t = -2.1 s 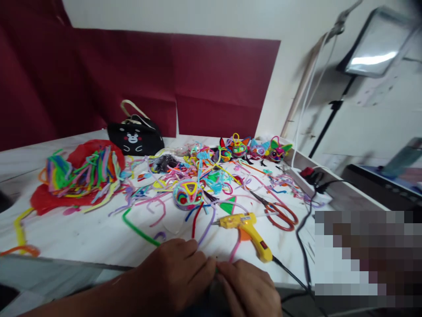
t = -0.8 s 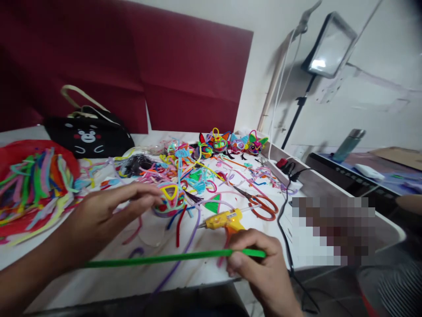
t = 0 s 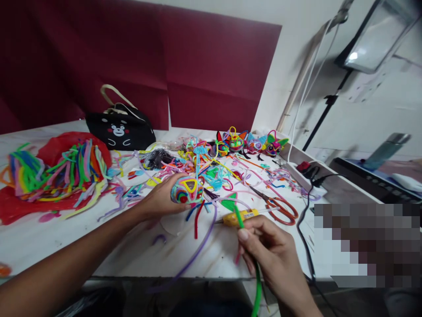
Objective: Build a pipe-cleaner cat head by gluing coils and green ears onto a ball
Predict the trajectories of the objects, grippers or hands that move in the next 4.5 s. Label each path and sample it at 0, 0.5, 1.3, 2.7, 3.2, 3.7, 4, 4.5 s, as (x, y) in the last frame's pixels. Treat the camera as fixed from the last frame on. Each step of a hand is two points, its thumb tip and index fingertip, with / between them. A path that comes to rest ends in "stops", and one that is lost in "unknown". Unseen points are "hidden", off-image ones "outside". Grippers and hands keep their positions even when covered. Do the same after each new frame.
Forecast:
long green pipe cleaner: (258, 282) (247, 225) (243, 215) (211, 196) (213, 197) (231, 202) (230, 200) (208, 197)
pipe-cleaner cat head ball: (187, 191) (196, 184) (203, 190) (198, 191) stops
left hand: (192, 205)/(188, 177) (198, 192)/(197, 167) (202, 194)/(206, 175) (200, 197)/(196, 174) (198, 196)/(196, 171) stops
right hand: (240, 230)/(241, 238) (228, 213)/(222, 212) (229, 207)/(220, 203) (216, 203)/(208, 201) (219, 198)/(216, 200) (218, 196)/(219, 203) (218, 196)/(219, 205) (216, 196)/(217, 207)

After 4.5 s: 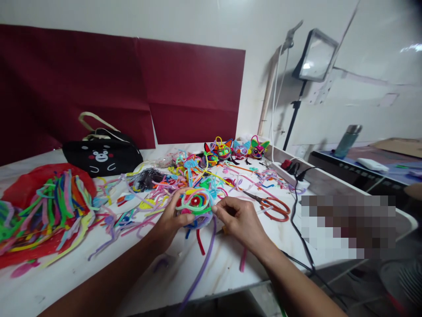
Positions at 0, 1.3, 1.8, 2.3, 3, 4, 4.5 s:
long green pipe cleaner: (206, 210) (285, 195) stops
pipe-cleaner cat head ball: (195, 208) (194, 202) (192, 200) (189, 197) (193, 199) stops
yellow hot glue gun: (273, 241) (273, 241) (248, 221) (258, 190) (232, 232) (213, 236) (215, 234)
left hand: (196, 214)/(192, 186) (196, 203)/(191, 188) (194, 200)/(184, 183) (191, 197)/(182, 181) (193, 204)/(187, 180) (195, 208)/(188, 181) (195, 208)/(187, 181)
right hand: (213, 208)/(216, 218) (262, 201)/(258, 203) (255, 237)/(264, 235) (264, 214)/(262, 205) (232, 256)/(235, 234) (218, 255)/(216, 245) (221, 253)/(219, 237)

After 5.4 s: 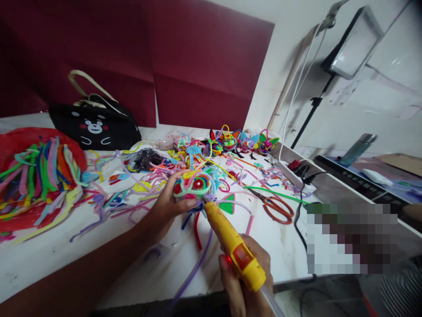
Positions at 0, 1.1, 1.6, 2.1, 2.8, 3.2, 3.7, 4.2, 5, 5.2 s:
yellow hot glue gun: (235, 246) (234, 242) (233, 244) (239, 239) (240, 238) (242, 234) (237, 243) (228, 249) (241, 240) (242, 238)
right hand: (225, 259)/(227, 245) (226, 255)/(229, 238) (227, 255)/(228, 243) (231, 251)/(232, 235) (232, 250)/(233, 233) (234, 248)/(238, 228) (229, 255)/(231, 239) (221, 261)/(224, 248) (232, 253)/(235, 234) (233, 251)/(237, 232)

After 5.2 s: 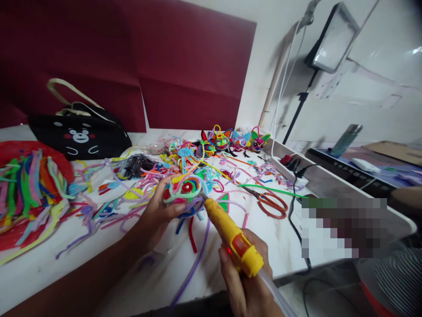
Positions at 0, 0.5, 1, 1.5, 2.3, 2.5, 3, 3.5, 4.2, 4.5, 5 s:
long green pipe cleaner: (285, 192) (285, 192) (285, 192) (285, 192) (285, 192) (285, 192) (285, 192) (285, 192) (285, 192) (291, 193) (232, 189)
yellow hot glue gun: (233, 238) (235, 235) (232, 242) (222, 251) (232, 247) (234, 243) (240, 233) (240, 217) (254, 226) (246, 234) (246, 234)
right hand: (226, 252)/(228, 233) (227, 251)/(230, 231) (221, 255)/(225, 238) (214, 264)/(219, 247) (223, 256)/(225, 243) (226, 256)/(229, 237) (229, 251)/(232, 231) (237, 231)/(234, 212) (257, 215)/(252, 205) (254, 184)/(252, 183) (241, 189)/(240, 193)

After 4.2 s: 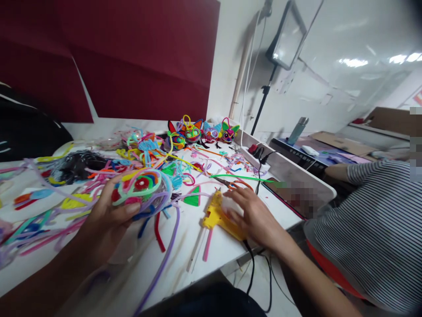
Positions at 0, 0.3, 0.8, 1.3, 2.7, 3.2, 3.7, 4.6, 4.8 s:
long green pipe cleaner: (251, 179) (255, 179) (197, 182) (176, 203) (177, 197) (174, 198) (160, 202) (158, 203) (157, 204)
left hand: (145, 199)/(135, 169) (150, 201)/(140, 174) (149, 204)/(143, 178) (148, 205)/(145, 178) (152, 203)/(147, 179) (150, 207)/(145, 178) (146, 210)/(144, 180) stops
right hand: (225, 204)/(221, 195) (224, 175)/(222, 174) (207, 182)/(207, 185) (175, 203)/(177, 209) (171, 199)/(172, 203) (167, 201)/(169, 206) (170, 202)/(177, 203) (161, 204)/(178, 202) (159, 204)/(179, 203)

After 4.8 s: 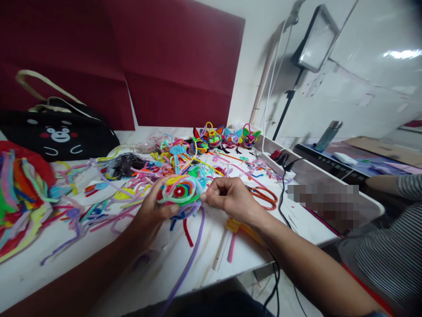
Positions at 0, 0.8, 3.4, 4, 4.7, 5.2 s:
long green pipe cleaner: (195, 199) (194, 200) (220, 230) (218, 230) (222, 238) (218, 240)
pipe-cleaner cat head ball: (181, 196) (180, 196) (173, 190) (173, 188) (173, 193) (174, 195)
red-handled scissors: (256, 194) (256, 194) (257, 191) (271, 190) (230, 221) (216, 229)
left hand: (183, 204)/(176, 177) (183, 205)/(176, 177) (176, 192)/(171, 174) (176, 191)/(170, 175) (172, 194)/(169, 173) (173, 196)/(171, 175)
right hand: (194, 200)/(208, 201) (196, 202)/(210, 203) (266, 199)/(260, 195) (276, 201)/(271, 187) (233, 228)/(226, 216) (216, 228)/(214, 216)

